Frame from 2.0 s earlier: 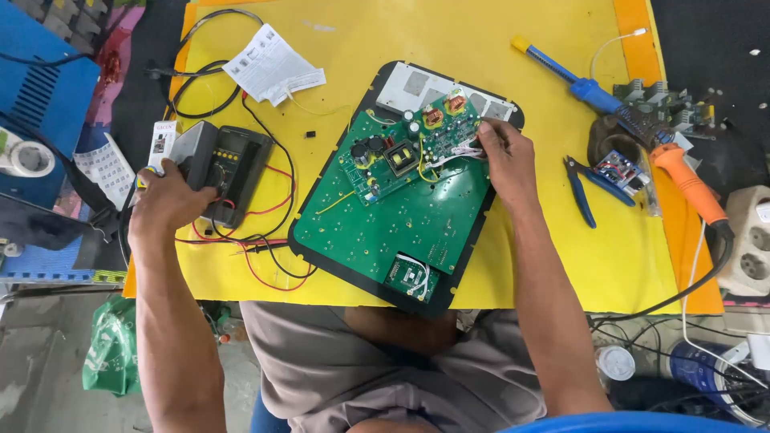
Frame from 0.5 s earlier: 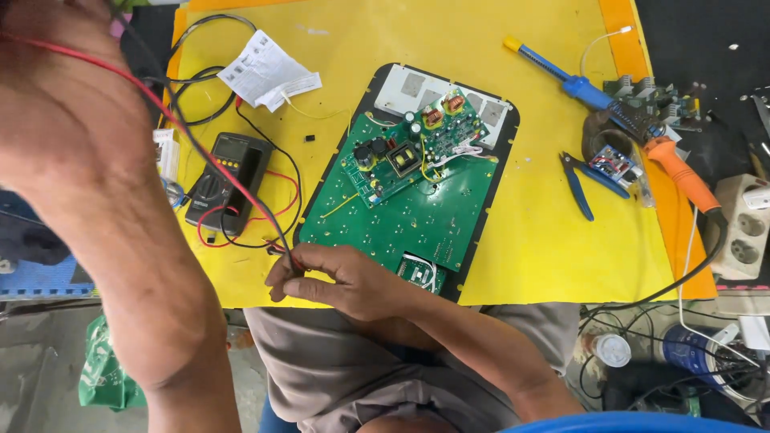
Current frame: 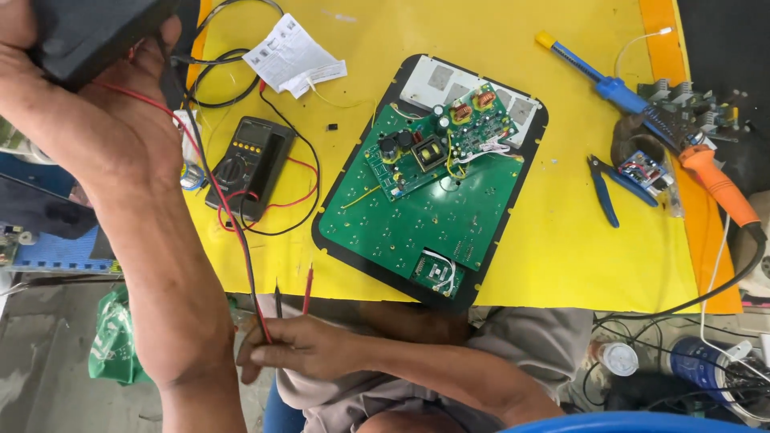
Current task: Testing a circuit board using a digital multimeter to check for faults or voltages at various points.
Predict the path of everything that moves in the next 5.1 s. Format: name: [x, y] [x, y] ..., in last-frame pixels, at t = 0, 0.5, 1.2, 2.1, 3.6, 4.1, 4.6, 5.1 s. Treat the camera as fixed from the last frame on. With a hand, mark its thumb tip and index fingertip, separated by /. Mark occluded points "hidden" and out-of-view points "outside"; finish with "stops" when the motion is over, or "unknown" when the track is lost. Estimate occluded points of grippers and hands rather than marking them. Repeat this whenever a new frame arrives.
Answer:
analog multimeter: [96, 30] [237, 47] [334, 94] [344, 95] stops
small green circuit board with coils: [442, 141] [442, 141] [442, 141] [442, 141] [444, 139] [457, 97] [462, 85] [472, 82]
red test probe: [308, 289] [390, 238] [514, 160] [445, 200] [344, 33] [305, 28] [374, 73] outside
black test probe: [278, 304] [374, 235] [508, 139] hidden [310, 78] [273, 68] [332, 66] [369, 28]
left hand: [23, 14]/outside [268, 93]/[206, 59] [363, 121]/[324, 90] [434, 226]/[459, 206] [339, 37]/[349, 17] [297, 23]/[324, 11] [367, 31]/[393, 48] outside/[427, 4]
right hand: [255, 355]/[244, 364] [480, 266]/[472, 261] [500, 127]/[496, 119] [414, 257]/[407, 253] [508, 100]/[502, 107] [533, 94]/[529, 104] [531, 95]/[532, 96] [531, 99]/[533, 96]

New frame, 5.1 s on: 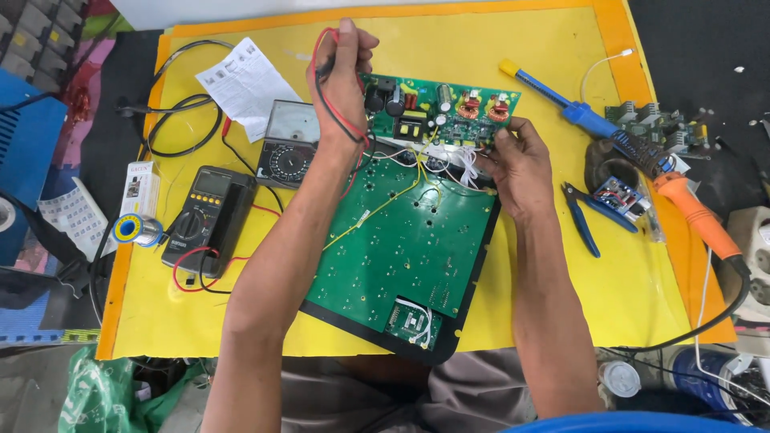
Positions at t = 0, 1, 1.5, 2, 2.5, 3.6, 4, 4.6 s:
small green circuit board with coils: [437, 115] [430, 117] [427, 112] [421, 112] [430, 118] stops
red test probe: [336, 38] [460, 120] [474, 130] [487, 120] [516, 109] [521, 115] [512, 122] [493, 130]
black test probe: [326, 69] hidden hidden hidden [368, 77] hidden hidden [473, 113]
left hand: [345, 26]/[373, 49] [476, 94]/[481, 96] [496, 139]/[497, 126] [471, 114]/[474, 84] [384, 59]/[379, 39] [422, 118]/[443, 75] [427, 132]/[447, 91] [445, 114]/[442, 96]
right hand: [496, 132]/[498, 129] [492, 135]/[500, 109] [478, 143]/[478, 132] [488, 131]/[483, 124] [506, 120]/[496, 118] [493, 125]/[485, 118] [496, 125]/[488, 119] [476, 134]/[474, 129]

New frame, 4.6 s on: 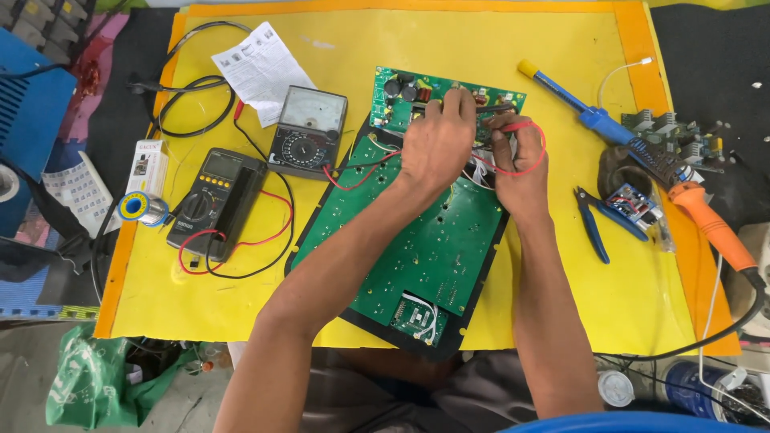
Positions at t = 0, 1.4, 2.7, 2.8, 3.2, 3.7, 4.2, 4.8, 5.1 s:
small green circuit board with coils: [446, 106] [442, 124] [442, 118] [441, 118] stops
red test probe: [511, 127] [463, 128] [526, 131] [522, 130] [509, 148] [500, 147] stops
black test probe: [491, 109] [404, 53] [421, 110] [421, 112] [419, 121] [422, 126] [429, 131] stops
left hand: [462, 109]/[461, 90] [414, 49]/[439, 40] [444, 128]/[446, 112] [444, 130]/[446, 114] [436, 140]/[441, 127] [438, 144]/[447, 131] [445, 146]/[454, 131] stops
right hand: [494, 130]/[492, 125] [485, 149]/[482, 140] [524, 127]/[531, 123] [521, 127]/[528, 124] [487, 139]/[487, 135] [486, 143]/[487, 141] [493, 148]/[493, 143] [488, 147]/[489, 143] [487, 147]/[488, 143]

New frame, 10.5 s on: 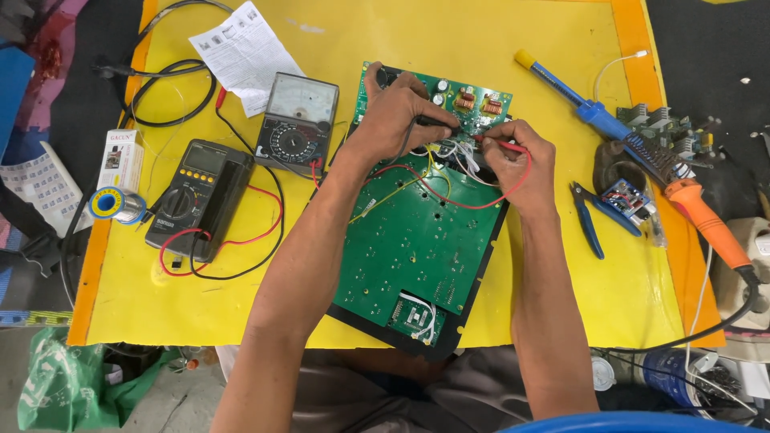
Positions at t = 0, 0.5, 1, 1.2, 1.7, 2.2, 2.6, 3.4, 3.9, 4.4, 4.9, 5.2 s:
red test probe: [500, 143] [500, 143] [506, 142] [517, 135] [491, 138] [507, 129] [501, 136] [493, 137] stops
black test probe: [434, 123] [434, 123] [432, 112] [429, 109] [436, 113] [421, 104] [428, 117] stops
left hand: [452, 137]/[459, 124] [452, 137]/[458, 124] [450, 127]/[455, 119] [451, 124]/[454, 118] [456, 136]/[462, 114] [442, 123]/[438, 117] [437, 130]/[441, 129] [446, 131]/[451, 121] [448, 130]/[451, 124] [448, 130]/[451, 123] [443, 131]/[449, 124] [442, 133]/[448, 124]
right hand: [488, 144]/[489, 141] [487, 144]/[488, 141] [494, 139]/[494, 136] [502, 128]/[498, 123] [472, 135]/[472, 135] [496, 129]/[500, 115] [493, 141]/[489, 134] [481, 139]/[481, 135] stops

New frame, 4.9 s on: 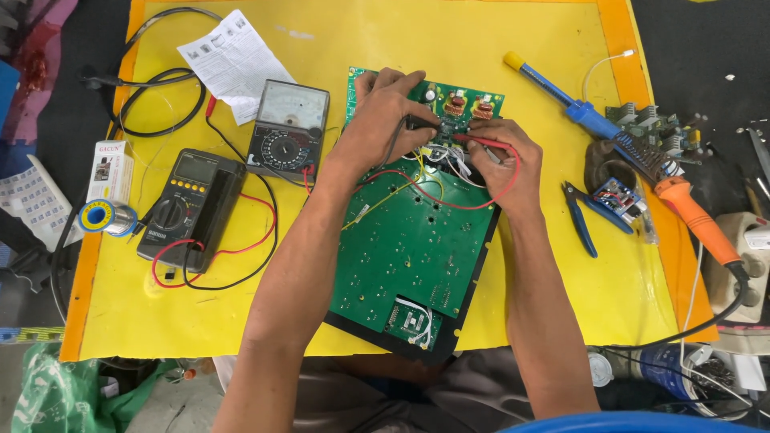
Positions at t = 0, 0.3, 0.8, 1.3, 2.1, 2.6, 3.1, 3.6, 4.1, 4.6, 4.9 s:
red test probe: [481, 141] [481, 140] [480, 140] [482, 141] [482, 141] [482, 142] [480, 141] [494, 137] [516, 130] [511, 136] [502, 140]
left hand: [434, 136]/[440, 129] [433, 138]/[439, 129] [436, 138]/[439, 128] [432, 140]/[435, 134] [434, 143]/[437, 133] [436, 143]/[438, 133] [437, 143]/[439, 132] [422, 136]/[430, 130] [446, 130]/[449, 116] [451, 142]/[452, 126] [452, 141]/[454, 128]
right hand: [470, 142]/[471, 138] [469, 141]/[470, 137] [469, 142]/[470, 137] [471, 141]/[471, 139] [470, 142]/[471, 139] [470, 142]/[470, 140] [470, 142]/[471, 140] [484, 139]/[480, 134] [507, 130]/[499, 127] [501, 137]/[496, 133] [495, 142]/[489, 136]

